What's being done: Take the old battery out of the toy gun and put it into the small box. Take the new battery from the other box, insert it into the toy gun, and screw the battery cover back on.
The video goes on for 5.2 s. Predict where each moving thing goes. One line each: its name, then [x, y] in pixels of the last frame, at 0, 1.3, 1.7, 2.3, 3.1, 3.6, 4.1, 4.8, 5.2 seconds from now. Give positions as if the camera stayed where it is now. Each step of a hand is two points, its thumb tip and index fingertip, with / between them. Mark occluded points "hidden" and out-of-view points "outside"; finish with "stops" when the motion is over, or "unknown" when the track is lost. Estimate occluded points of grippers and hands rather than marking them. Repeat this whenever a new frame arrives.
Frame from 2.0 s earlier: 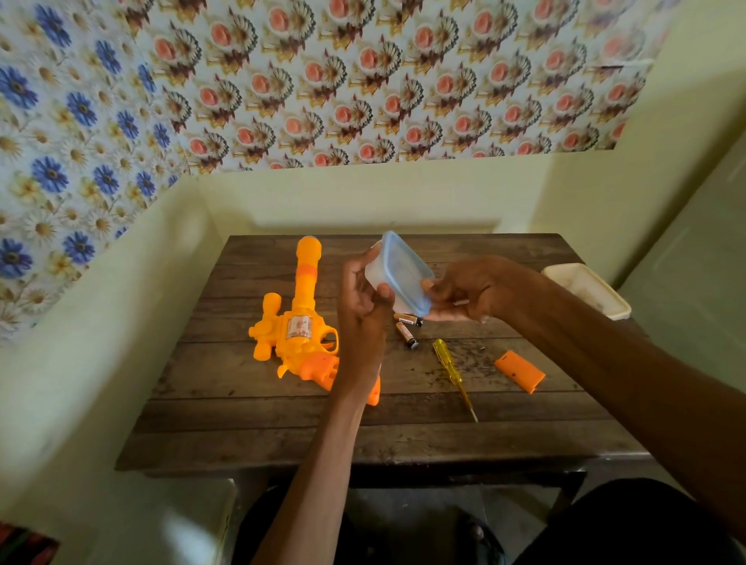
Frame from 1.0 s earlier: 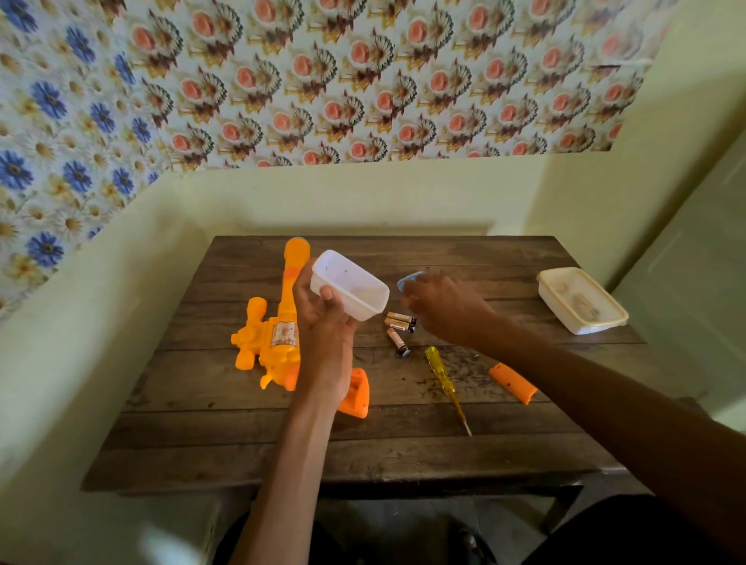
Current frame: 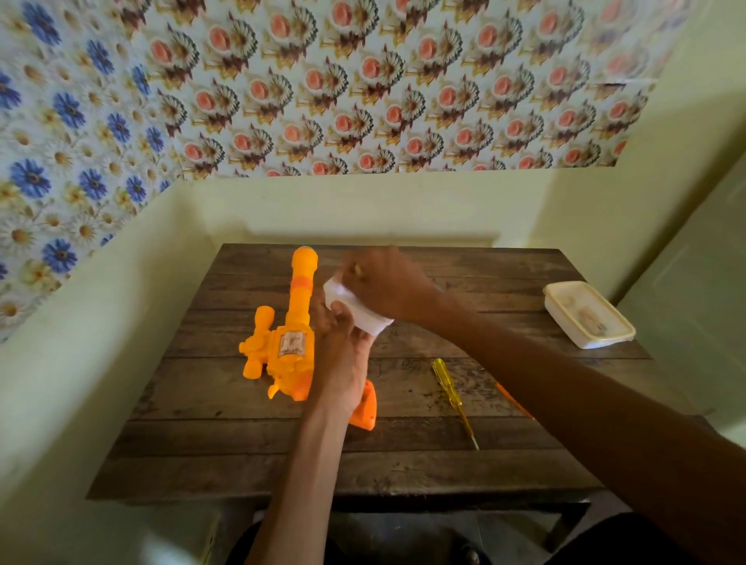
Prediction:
small translucent plastic box: [356, 308] [377, 298] [380, 311] [386, 309] [415, 333] [435, 311] [452, 276] [448, 266] [448, 266]
blue plastic lid: hidden [427, 294] [380, 296] [387, 294] [415, 329] [435, 306] [452, 269] [448, 261] [448, 261]
bunch of AA batteries: hidden [379, 303] hidden hidden [417, 336] [428, 315] [447, 274] [443, 264] [443, 264]
beige translucent lid: [590, 311] [590, 311] [590, 311] [590, 311] [590, 311] [590, 311] [590, 311] [590, 311] [576, 304]
left hand: [344, 301]/[333, 282] [377, 304]/[366, 280] [383, 301]/[361, 279] [374, 299]/[363, 274] [375, 285]/[396, 304] [409, 272]/[425, 310] [399, 295]/[408, 289] [431, 308]/[440, 305] [504, 312]/[517, 313]
right hand: [348, 264]/[352, 275] [426, 324]/[452, 289] [389, 296]/[387, 305] [393, 304]/[391, 286] [432, 282]/[416, 311] [459, 304]/[465, 311] [472, 279]/[478, 282] [526, 296]/[522, 297] [567, 335]/[599, 302]

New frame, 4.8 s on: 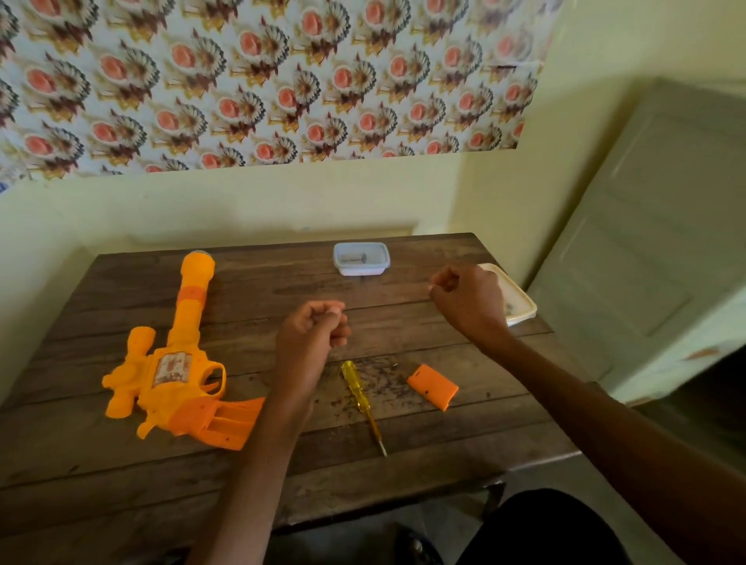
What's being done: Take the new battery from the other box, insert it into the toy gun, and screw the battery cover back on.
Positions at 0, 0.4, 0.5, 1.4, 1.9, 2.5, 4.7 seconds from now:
larger white plastic box: [513, 298] [483, 294] [468, 297] [360, 327] [341, 327] [313, 309] [364, 301]
beige translucent lid: [514, 294] [485, 288] [469, 292] [360, 322] [342, 322] [362, 249] [461, 272]
copper and black AA battery: hidden hidden hidden [372, 331] [341, 341] [317, 324] hidden
copper and black AA battery: hidden hidden hidden [382, 336] [353, 341] [328, 324] hidden
copper and black AA battery: hidden hidden hidden [339, 347] [329, 365] hidden hidden
left hand: [334, 309]/[343, 305] [410, 305]/[422, 306] [411, 302]/[419, 300] [292, 292]/[356, 304] [323, 307]/[352, 302] [295, 296]/[313, 284] [353, 290]/[372, 277]
right hand: [434, 285]/[431, 287] [478, 320]/[506, 283] [473, 329]/[491, 283] [378, 301]/[369, 262] [350, 298]/[371, 275] [394, 233]/[403, 223] [364, 241]/[365, 263]

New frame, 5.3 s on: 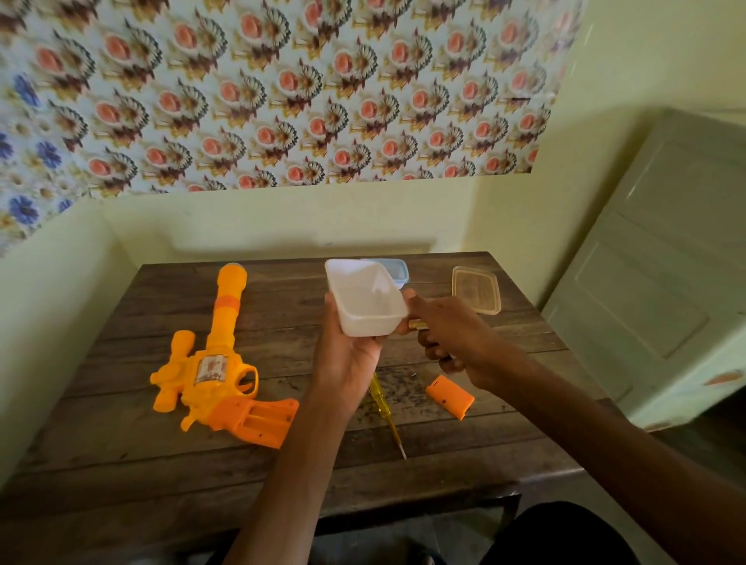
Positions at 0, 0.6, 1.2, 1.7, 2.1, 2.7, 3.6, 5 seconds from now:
larger white plastic box: [366, 297] [436, 301] stops
orange toy gun: [212, 368] [212, 368] [212, 368] [212, 368] [195, 346] [223, 342] stops
copper and black AA battery: [416, 324] hidden hidden hidden hidden [308, 374] [272, 365] hidden
left hand: [341, 295]/[360, 283] [370, 317]/[381, 315] [361, 321]/[372, 316] [211, 372]/[220, 362] [223, 408]/[233, 413] [237, 369]/[255, 359] [236, 366]/[252, 354] [236, 370]/[263, 360]
right hand: [406, 288]/[398, 334] [461, 314]/[472, 319] [458, 291]/[471, 306] [278, 458]/[301, 403] [265, 418]/[274, 406] [303, 362]/[301, 382] [267, 364]/[258, 350] [280, 409]/[263, 404]

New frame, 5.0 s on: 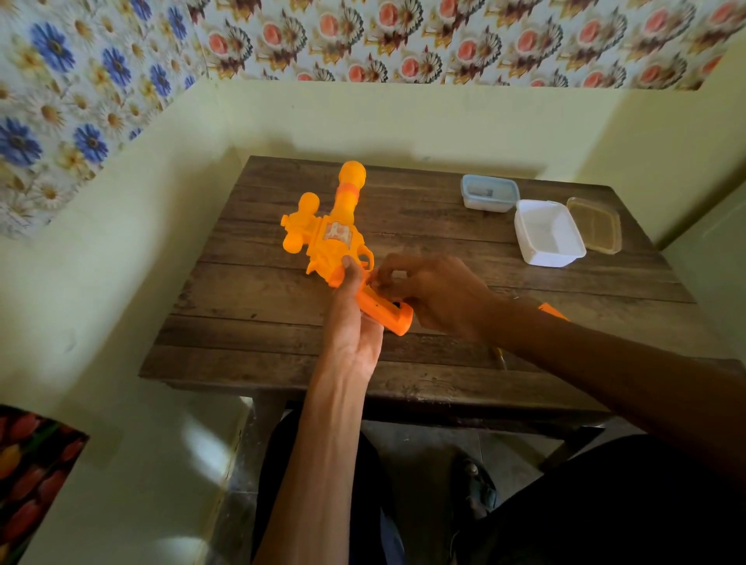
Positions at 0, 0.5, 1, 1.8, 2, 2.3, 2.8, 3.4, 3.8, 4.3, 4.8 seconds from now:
copper and black AA battery: hidden [446, 271] [425, 265] [388, 286] [379, 292] [379, 288] [381, 289] [377, 288] [378, 287] [382, 289] hidden
copper and black AA battery: hidden [450, 287] [448, 269] [409, 293] [414, 276] [398, 240] hidden hidden hidden [411, 261] [396, 291]
left hand: [355, 258]/[377, 255] [353, 253]/[368, 251] [355, 252]/[367, 249] [339, 258]/[369, 259] [349, 257]/[378, 256] [347, 257]/[374, 250] [350, 258]/[372, 259] [350, 255]/[369, 252] [348, 255]/[369, 252] stops
right hand: [392, 301]/[375, 294] [436, 245]/[417, 255] [414, 251]/[407, 251] [396, 297]/[370, 300] [397, 296]/[378, 287] [383, 258]/[375, 248] [409, 249]/[402, 261] [401, 280]/[388, 290] [408, 280]/[367, 272] [409, 262]/[397, 252] [404, 289]/[378, 286]

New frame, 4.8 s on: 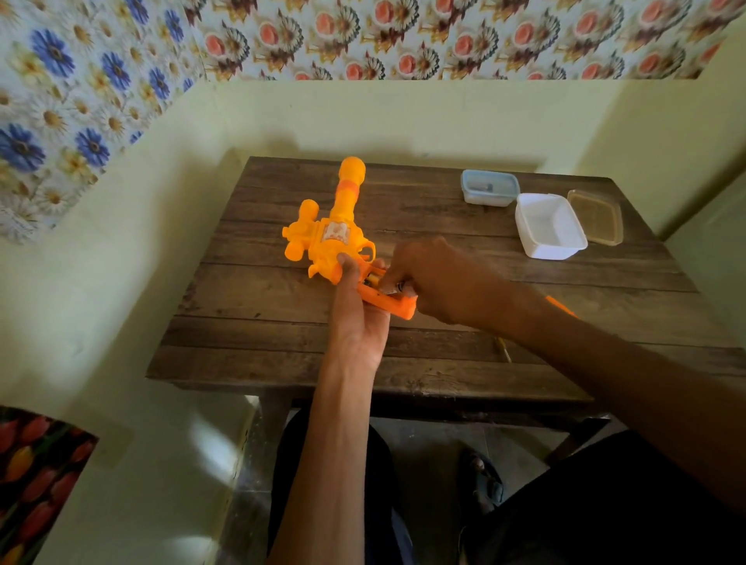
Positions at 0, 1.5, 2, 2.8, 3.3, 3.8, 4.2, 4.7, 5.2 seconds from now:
orange toy gun: [336, 233] [358, 243] [358, 236] stops
orange battery cover: [561, 306] [527, 288] [404, 303] [388, 304] [395, 293] [405, 301] [412, 301] [411, 301] [405, 303]
copper and black AA battery: [399, 287] [405, 301] hidden hidden hidden hidden hidden hidden hidden
left hand: [345, 254]/[374, 254] [379, 265]/[391, 263] [358, 265]/[398, 264] [354, 268]/[401, 271] [356, 268]/[390, 260] [356, 273]/[375, 258] [361, 274]/[379, 257] [361, 273]/[373, 259] [353, 271]/[374, 260]
right hand: [406, 284]/[381, 282] [508, 295]/[519, 284] [391, 309]/[396, 298] [387, 306]/[386, 305] [402, 306]/[398, 283] [504, 290]/[496, 288] [521, 282]/[525, 282] [520, 291]/[522, 290] [430, 284]/[432, 289]

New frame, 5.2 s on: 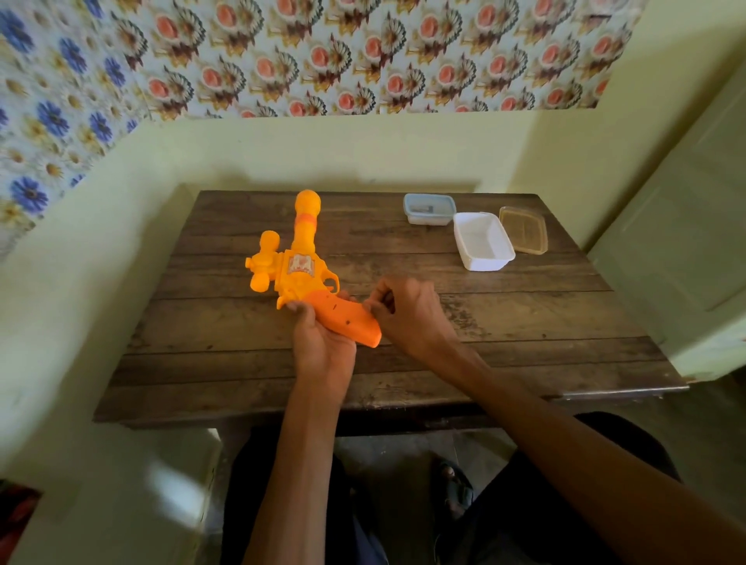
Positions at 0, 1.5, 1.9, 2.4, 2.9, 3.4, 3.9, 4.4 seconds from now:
yellow screwdriver: [426, 325] [426, 325] [426, 325] [426, 325] [426, 325] [422, 324] [365, 266] [355, 269]
left hand: [302, 296]/[324, 284] [301, 295]/[338, 288] [297, 296]/[335, 285] [301, 295]/[347, 298] [296, 297]/[341, 290] [304, 295]/[324, 279] [304, 293]/[322, 275] [307, 292]/[318, 278]
right hand: [374, 303]/[375, 308] [353, 322]/[341, 319] [349, 316]/[334, 296] [350, 330]/[343, 322] [360, 333]/[353, 333] [402, 317]/[414, 298] [377, 252]/[364, 220] [365, 259]/[351, 225]

